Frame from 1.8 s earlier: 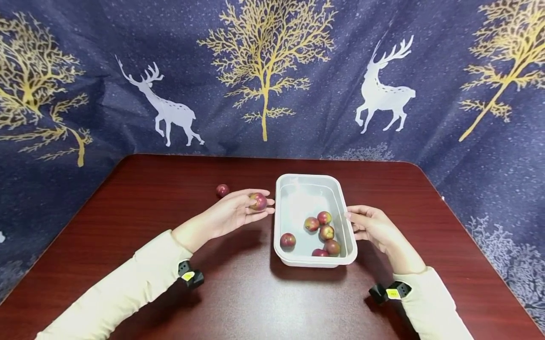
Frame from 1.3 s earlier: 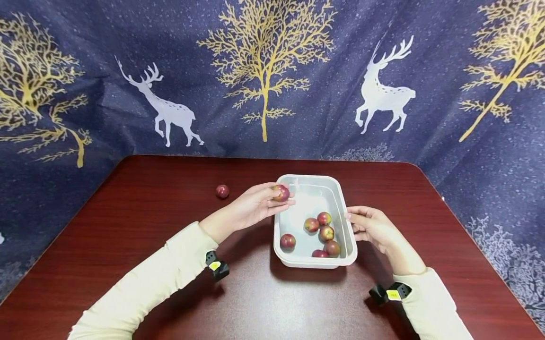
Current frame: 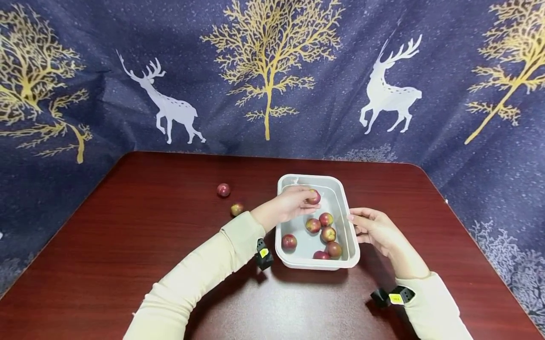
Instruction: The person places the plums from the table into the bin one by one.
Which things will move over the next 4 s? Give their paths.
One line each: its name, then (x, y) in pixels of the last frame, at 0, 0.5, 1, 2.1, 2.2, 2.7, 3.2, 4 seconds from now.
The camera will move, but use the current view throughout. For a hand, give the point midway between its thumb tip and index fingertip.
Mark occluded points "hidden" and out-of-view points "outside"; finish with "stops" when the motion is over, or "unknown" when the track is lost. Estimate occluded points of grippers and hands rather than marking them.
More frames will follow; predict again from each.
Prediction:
red plum: (313, 197) (315, 201) (324, 210) stops
left hand: (316, 196) (320, 199) (318, 199) (309, 187) (306, 187) (284, 185) (258, 186) (240, 204)

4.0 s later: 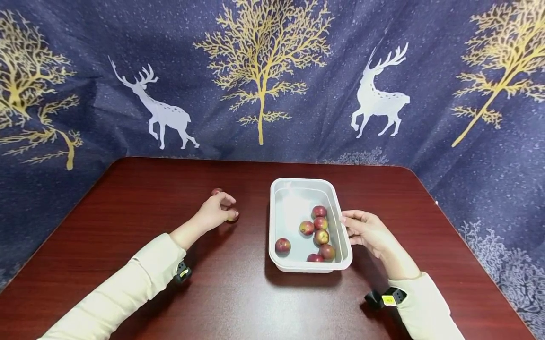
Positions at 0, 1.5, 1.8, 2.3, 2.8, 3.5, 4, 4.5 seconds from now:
red-yellow plum: (232, 215) (232, 214) (236, 207) (238, 198) (247, 192) (277, 184) (294, 190) (304, 197)
left hand: (234, 208) (233, 212) (235, 206) (235, 197) (246, 190) (276, 183) (291, 189) (306, 195)

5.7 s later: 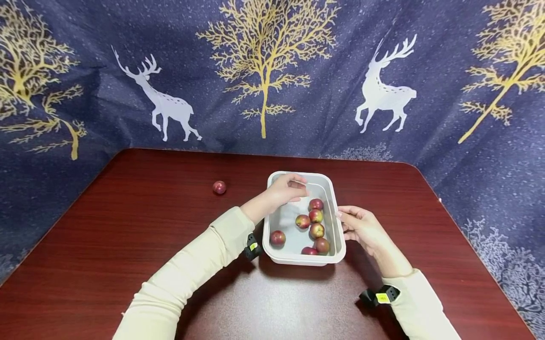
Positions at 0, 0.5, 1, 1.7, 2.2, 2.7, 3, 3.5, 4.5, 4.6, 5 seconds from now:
dark red plum: (220, 188) (220, 188) (220, 188) hidden hidden (220, 185) (221, 186) (228, 186) (245, 184) (247, 183) (264, 186)
left hand: (307, 188) (289, 183) (264, 181) (232, 176) (226, 183) (222, 185) (224, 185) (230, 185) (246, 181) (248, 180) (266, 184)

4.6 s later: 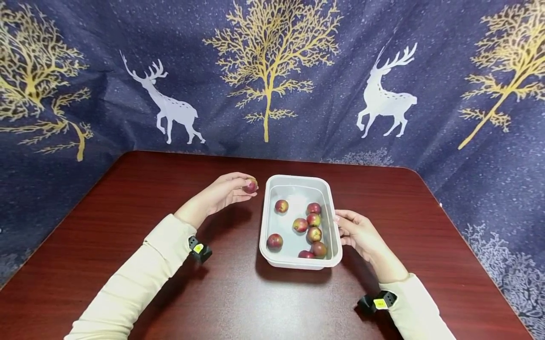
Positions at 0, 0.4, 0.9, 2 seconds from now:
dark red plum: (250, 185) (268, 188) (283, 194) (299, 212)
left hand: (251, 182) (269, 186) (286, 194) (300, 200)

